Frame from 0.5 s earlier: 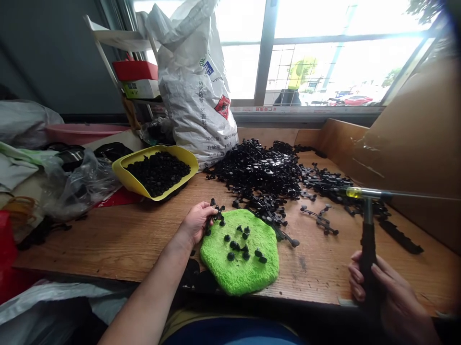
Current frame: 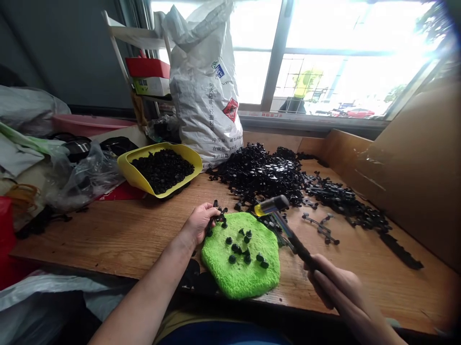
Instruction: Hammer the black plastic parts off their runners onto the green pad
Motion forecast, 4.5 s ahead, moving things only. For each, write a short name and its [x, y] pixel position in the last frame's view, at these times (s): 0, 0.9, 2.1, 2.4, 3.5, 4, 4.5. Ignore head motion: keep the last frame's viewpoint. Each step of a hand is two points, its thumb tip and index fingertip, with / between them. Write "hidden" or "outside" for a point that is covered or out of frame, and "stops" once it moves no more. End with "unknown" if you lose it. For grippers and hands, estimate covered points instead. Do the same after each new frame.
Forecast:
small yellow-tipped mallet: [297, 244] [256, 236] [286, 249] [294, 243] [327, 247] [372, 252] [424, 270]
black plastic runner: [217, 216] [216, 212] [224, 233] [224, 234] hidden hidden hidden
left hand: [221, 212]/[216, 210] [223, 211]/[216, 208] [227, 232]/[224, 228] [228, 232]/[225, 229] unknown
right hand: [317, 272]/[307, 270] [281, 252]/[284, 263] [309, 278]/[308, 290] [310, 274]/[304, 276] [345, 276]/[332, 276] [373, 270]/[361, 272] [415, 280]/[398, 279]

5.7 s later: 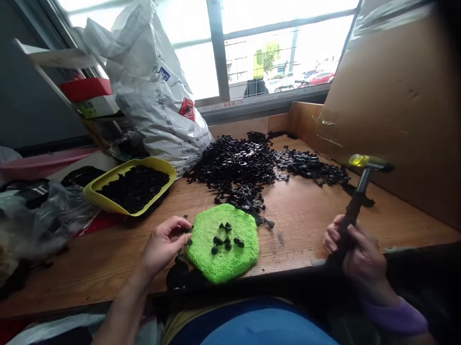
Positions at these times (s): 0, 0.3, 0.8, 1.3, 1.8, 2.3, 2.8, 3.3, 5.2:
small yellow-tipped mallet: [354, 206] [346, 207] [345, 207] [342, 205] [254, 255] [257, 246] [268, 243] [262, 235] [324, 210]
black plastic runner: [187, 233] [189, 232] [199, 249] [206, 247] [204, 249] [203, 249] [203, 246] [205, 246] hidden
left hand: [191, 232]/[191, 228] [192, 237]/[188, 221] [200, 241]/[198, 239] [206, 241]/[202, 239] [207, 240]/[196, 244] [207, 241]/[197, 244] [206, 242]/[205, 237] [209, 242]/[206, 237] [179, 226]/[177, 229]
right hand: [345, 222]/[341, 224] [339, 222]/[336, 224] [338, 222]/[334, 224] [334, 224]/[330, 223] [281, 270]/[283, 280] [282, 265]/[279, 270] [289, 262]/[283, 265] [286, 255]/[282, 261] [326, 221]/[317, 227]

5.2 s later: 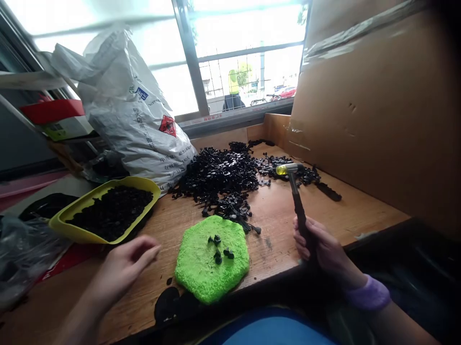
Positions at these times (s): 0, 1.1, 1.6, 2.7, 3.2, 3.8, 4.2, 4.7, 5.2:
small yellow-tipped mallet: [300, 211] [291, 211] [287, 213] [288, 216] [284, 213] stops
black plastic runner: hidden [162, 193] [144, 270] [128, 275] [128, 275] [152, 253] [164, 251] [163, 246] [178, 245]
left hand: [164, 248]/[162, 252] [165, 186]/[160, 189] [153, 255]/[154, 255] [192, 247]/[196, 242] [171, 254]/[173, 241] [160, 254]/[156, 250] [171, 254]/[169, 253] [172, 243]/[168, 242] [183, 239]/[181, 238]
right hand: [303, 221]/[296, 227] [299, 223]/[292, 229] [295, 226]/[289, 232] [294, 227]/[287, 231] [294, 228]/[286, 231] [291, 230]/[286, 233] [292, 226]/[285, 232] [292, 227]/[291, 238] [292, 227]/[293, 240]

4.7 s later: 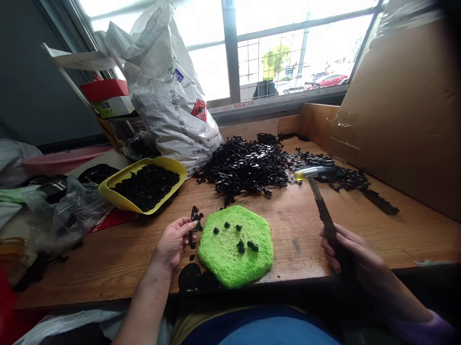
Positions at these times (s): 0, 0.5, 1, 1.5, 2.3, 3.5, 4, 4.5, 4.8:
small yellow-tipped mallet: [325, 215] [324, 214] [309, 218] [254, 217] [272, 226] [272, 222] [332, 217] stops
black plastic runner: [194, 224] [207, 226] [206, 226] [201, 227] [210, 224] [213, 223] hidden hidden hidden
left hand: [199, 223]/[195, 222] [209, 222]/[207, 220] [212, 221]/[206, 222] [212, 221]/[205, 223] [215, 223]/[213, 221] [217, 222]/[216, 221] unknown
right hand: [335, 232]/[332, 244] [336, 233]/[334, 247] [324, 234]/[316, 242] [274, 234]/[273, 244] [292, 243]/[294, 254] [293, 239]/[291, 250] [341, 233]/[333, 244] [344, 234]/[335, 241] [345, 234]/[335, 240]

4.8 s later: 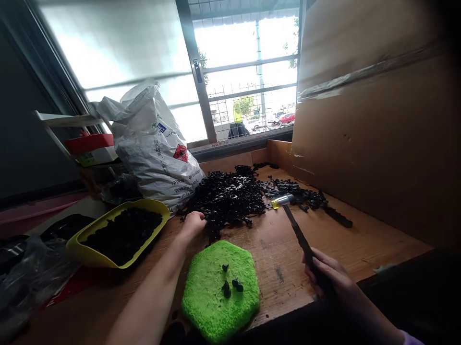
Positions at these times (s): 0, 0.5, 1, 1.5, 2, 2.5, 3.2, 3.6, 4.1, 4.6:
small yellow-tipped mallet: [302, 240] [301, 239] [298, 244] [298, 243] [265, 267] [256, 278] [258, 270] [260, 266] [259, 266] [255, 277]
black plastic runner: hidden [170, 242] [151, 300] [145, 296] [161, 289] [155, 299] [191, 281] [203, 275] stops
left hand: [209, 219]/[209, 220] [163, 250]/[163, 248] [138, 312]/[144, 284] [151, 297]/[152, 291] [164, 297]/[162, 290] [159, 300]/[153, 288] [194, 276]/[189, 267] [206, 270]/[200, 264] [209, 269]/[203, 266] [210, 269]/[200, 268]
right hand: [312, 256]/[307, 264] [314, 260]/[310, 268] [310, 261]/[305, 268] [310, 263]/[302, 268] [289, 281]/[280, 284] [277, 287]/[272, 289] [278, 285]/[273, 292] [279, 281]/[277, 291] [279, 281]/[275, 290] [277, 290]/[277, 300]

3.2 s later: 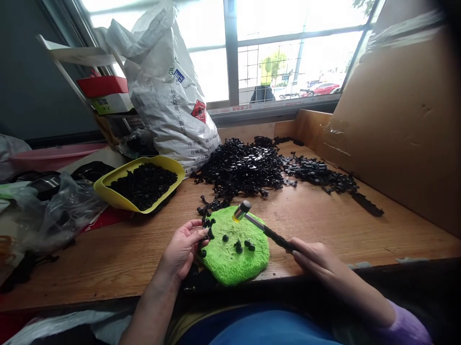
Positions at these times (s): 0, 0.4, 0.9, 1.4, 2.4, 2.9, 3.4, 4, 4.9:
small yellow-tipped mallet: [272, 235] [275, 232] [275, 232] [269, 240] [277, 245] [285, 238] [287, 237] [288, 243] [291, 237]
black plastic runner: [205, 233] [216, 230] [218, 231] [217, 231] [216, 232] [230, 229] [236, 230] stops
left hand: [208, 230]/[203, 222] [219, 226]/[214, 221] [223, 226]/[216, 223] [225, 226]/[214, 224] [224, 226]/[213, 226] [229, 231]/[229, 224] [236, 231]/[238, 224] stops
right hand: [293, 250]/[285, 255] [294, 248]/[289, 256] [295, 248]/[288, 254] [292, 255]/[289, 262] [307, 259]/[306, 266] [307, 252]/[306, 261] [309, 254]/[307, 262] [313, 260]/[305, 264] [318, 258]/[307, 259]

